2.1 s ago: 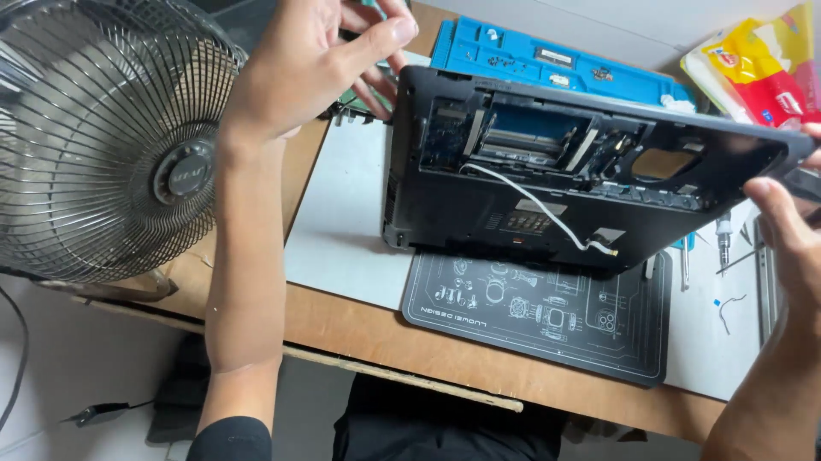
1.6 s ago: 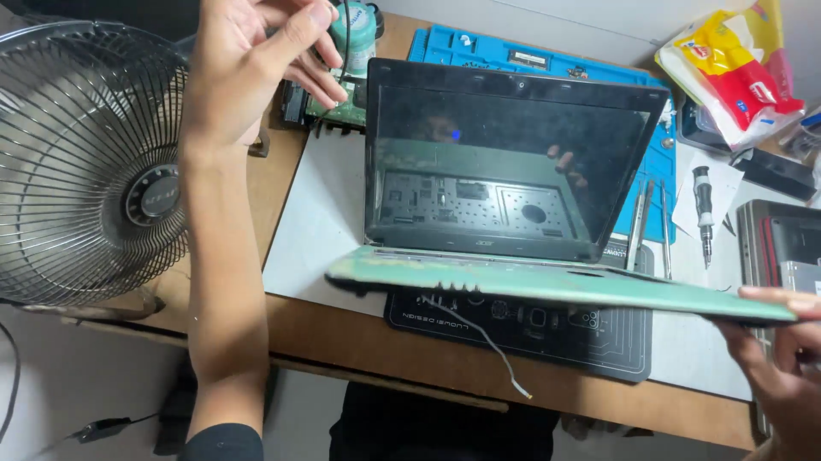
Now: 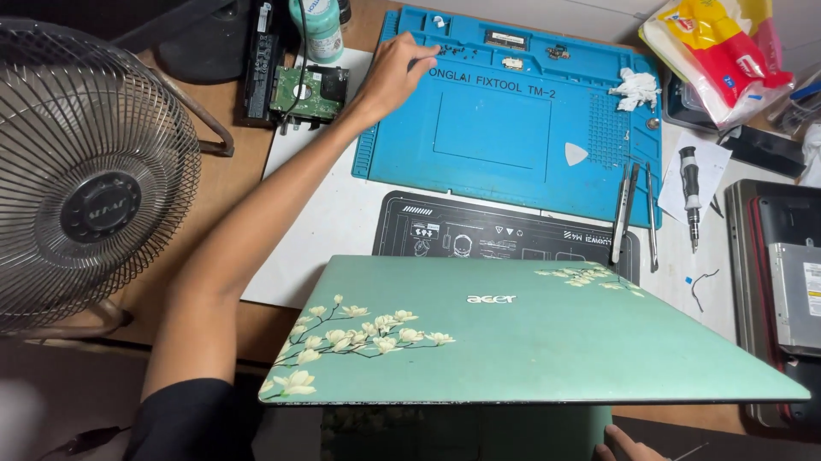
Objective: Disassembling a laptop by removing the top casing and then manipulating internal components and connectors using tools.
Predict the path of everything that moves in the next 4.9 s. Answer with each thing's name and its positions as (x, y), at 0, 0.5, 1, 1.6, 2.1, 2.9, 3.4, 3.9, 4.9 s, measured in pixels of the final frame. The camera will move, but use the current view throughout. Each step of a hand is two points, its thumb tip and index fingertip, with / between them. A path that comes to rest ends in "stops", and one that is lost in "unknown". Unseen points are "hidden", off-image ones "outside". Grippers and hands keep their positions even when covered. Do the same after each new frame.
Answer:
Acer laptop: (513, 339) (503, 337) (507, 335) (487, 319) (470, 295) (480, 154) (479, 149) stops
green floral laptop top casing: (468, 429) (463, 426) (466, 424) (457, 390) (461, 350) (482, 213) (480, 205) stops
blue-handled screwdriver: (690, 452) (681, 454) (687, 457) (683, 452) (678, 447) (647, 325) (636, 316) (618, 308) (661, 144)
left hand: (433, 61)/(438, 42) (461, 82)/(464, 74) (460, 48)/(462, 46) (188, 336)/(309, 272) (297, 233)/(327, 241) (355, 49)/(372, 51) (361, 8)/outside (337, 7)/outside (363, 133)/(360, 102)
right hand: (600, 447)/(609, 419) (603, 458)/(599, 422) (606, 440)/(609, 415) (592, 439)/(594, 422) (629, 451)/(614, 420) (608, 292)/(625, 274) (591, 292)/(619, 252) (575, 295)/(608, 258) (666, 170)/(652, 158)

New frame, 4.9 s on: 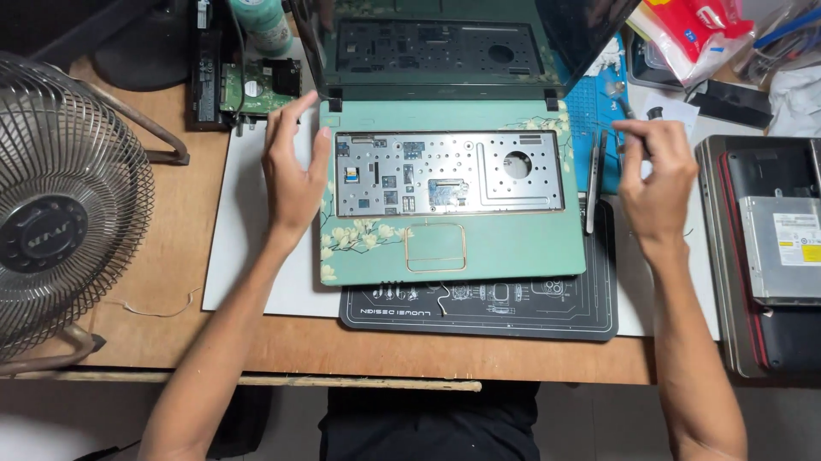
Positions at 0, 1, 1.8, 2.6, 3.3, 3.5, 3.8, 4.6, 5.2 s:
blue-handled screwdriver: (625, 109) (588, 124) stops
left hand: (321, 127)/(313, 94) (329, 157)/(328, 123) (334, 163)/(337, 130) (330, 164)/(338, 131) (330, 164)/(341, 134) (331, 164)/(342, 135) (330, 163)/(339, 131) (313, 113)/(305, 90) (303, 18)/(327, 29)
right hand: (634, 135)/(619, 123) (589, 160)/(588, 141) (555, 180)/(569, 159) (560, 175)/(575, 165) (552, 165)/(569, 156) (555, 162)/(573, 158) (560, 153)/(579, 151) (559, 161)/(573, 153) (550, 163)/(566, 154)

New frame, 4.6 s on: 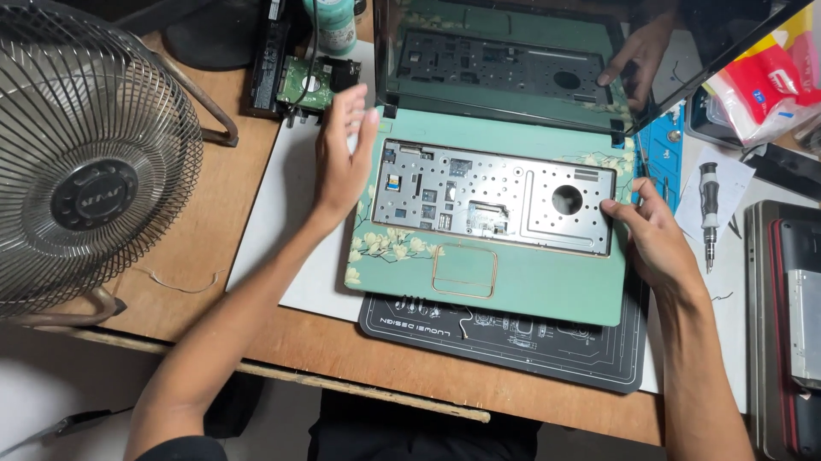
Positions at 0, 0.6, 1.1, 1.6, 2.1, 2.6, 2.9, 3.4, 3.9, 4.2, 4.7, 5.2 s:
Acer laptop: (500, 143) (503, 140) (503, 141) (507, 141) (506, 113) stops
green floral laptop top casing: (494, 213) (490, 211) (489, 211) (491, 211) (501, 212) (506, 210) (511, 209) (519, 201) (519, 202) (516, 202) stops
left hand: (372, 114)/(368, 90) (384, 21)/(402, 34) (388, 15)/(405, 40) (389, 53)/(386, 53) (385, 139)/(373, 104) (383, 139)/(369, 104) (384, 139)/(369, 104) (382, 137)/(370, 105) (379, 135)/(370, 104) (366, 128)/(369, 105) (364, 124)/(368, 103) (358, 117)/(366, 99)
right hand: (607, 200)/(622, 194) (597, 200)/(614, 193) (595, 203)/(611, 194) (598, 201)/(611, 195) (618, 199)/(633, 185) (645, 212)/(653, 185) (657, 210)/(661, 179) (719, 225)/(658, 148) (702, 223)/(657, 153) (670, 217)/(653, 159) (656, 217)/(638, 166) (658, 217)/(640, 167)

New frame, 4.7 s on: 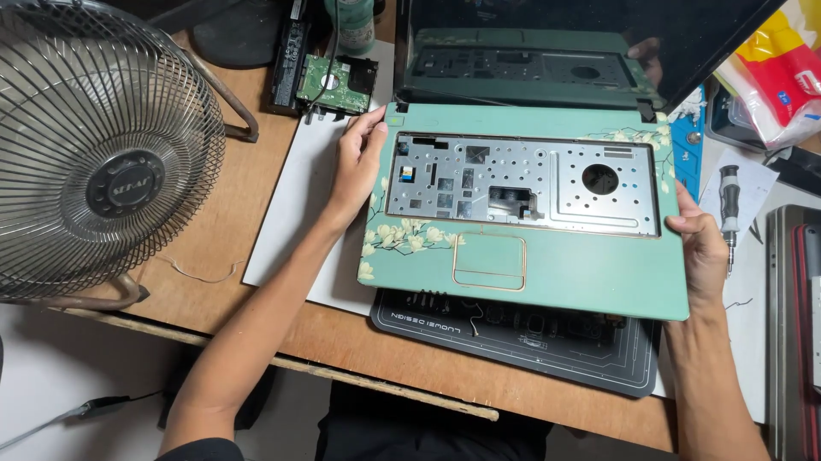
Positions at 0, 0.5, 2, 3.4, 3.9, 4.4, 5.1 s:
green floral laptop top casing: (526, 205) (528, 205) (549, 177) (570, 220) (710, 272) outside outside
left hand: (382, 124)/(387, 104) (377, 117)/(385, 99) (390, 143)/(375, 151) (447, 167)/(463, 149) (637, 206)/(684, 173) outside outside
right hand: (675, 220)/(656, 169) (677, 220)/(659, 170) (720, 214)/(710, 227) (734, 322)/(758, 290) outside outside outside

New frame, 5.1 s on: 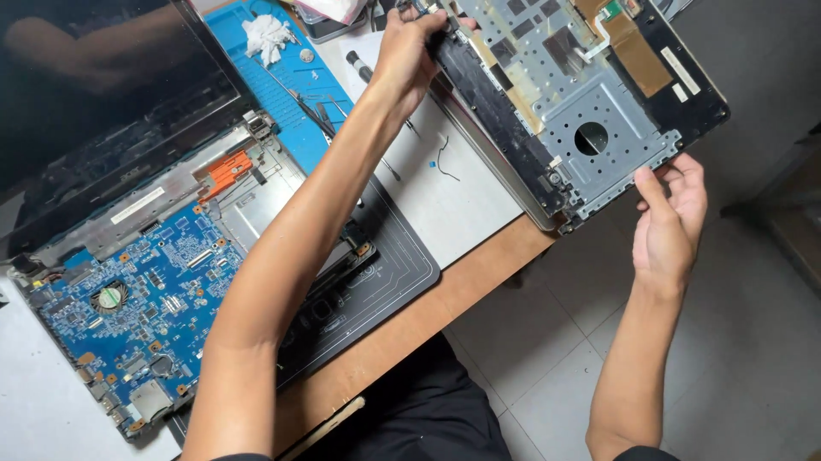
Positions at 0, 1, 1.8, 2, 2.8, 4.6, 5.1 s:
green floral laptop top casing: (564, 90) (510, 91) stops
left hand: (440, 17)/(425, 16) (392, 60)/(396, 47) (55, 302)/(68, 315) (26, 330)/(38, 332) (88, 316)/(80, 322) (223, 346)/(229, 327) (218, 345)/(230, 318)
right hand: (642, 173)/(666, 154) (538, 145)/(540, 133) (279, 169)/(313, 167) (289, 160)/(316, 160) (274, 208)/(270, 209) unknown

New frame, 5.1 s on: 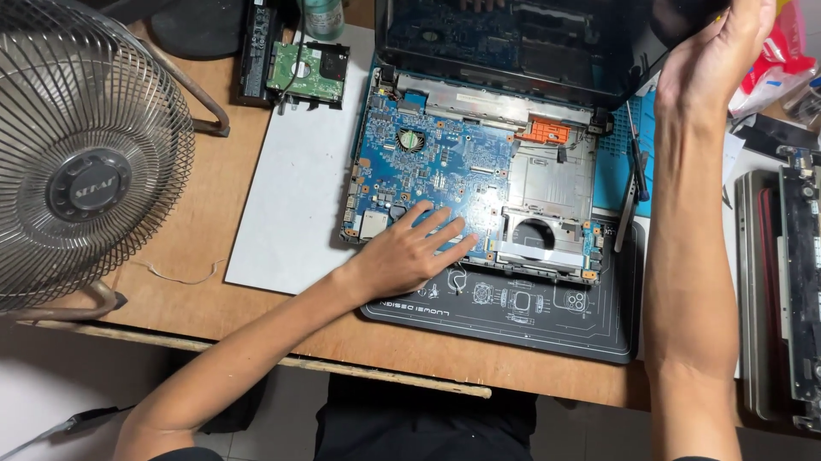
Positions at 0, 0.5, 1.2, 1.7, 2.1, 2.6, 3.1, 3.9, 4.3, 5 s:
flat metal tweezers: (625, 214) (625, 214) (625, 214) (625, 214) (625, 214) (625, 214) (625, 214) (627, 205) (626, 205) (654, 175)
left hand: (439, 246)/(472, 237) (466, 274)/(471, 238) (489, 240)/(474, 237) (478, 244)/(470, 238) (480, 243)/(472, 234) (477, 239)/(475, 231) (479, 242)/(477, 233) outside outside (475, 271)/(503, 275)

